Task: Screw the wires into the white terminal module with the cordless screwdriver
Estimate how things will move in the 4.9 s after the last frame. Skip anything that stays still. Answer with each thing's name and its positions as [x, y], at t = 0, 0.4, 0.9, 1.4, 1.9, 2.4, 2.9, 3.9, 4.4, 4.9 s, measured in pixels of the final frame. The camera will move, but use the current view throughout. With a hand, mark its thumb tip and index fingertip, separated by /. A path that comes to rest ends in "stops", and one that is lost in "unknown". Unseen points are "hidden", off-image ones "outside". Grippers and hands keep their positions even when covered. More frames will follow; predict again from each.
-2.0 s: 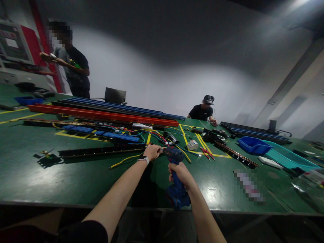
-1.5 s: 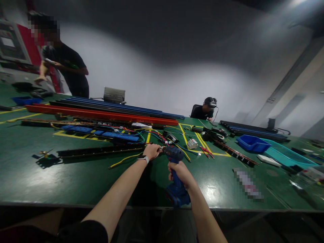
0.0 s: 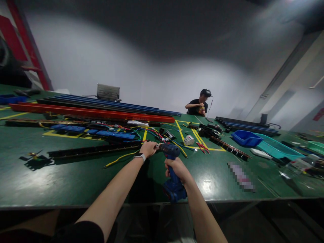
blue cordless screwdriver: [173, 171] [172, 172] [173, 172] [173, 172] [172, 171] [173, 171] [173, 171] [173, 172] [174, 174] [211, 167]
right hand: [165, 161]/[167, 164] [165, 161]/[167, 164] [165, 162]/[167, 165] [165, 161]/[167, 164] [165, 161]/[167, 164] [165, 162]/[167, 164] [165, 162]/[167, 165] [165, 162]/[167, 164] [167, 164]/[166, 160] [206, 160]/[206, 155]

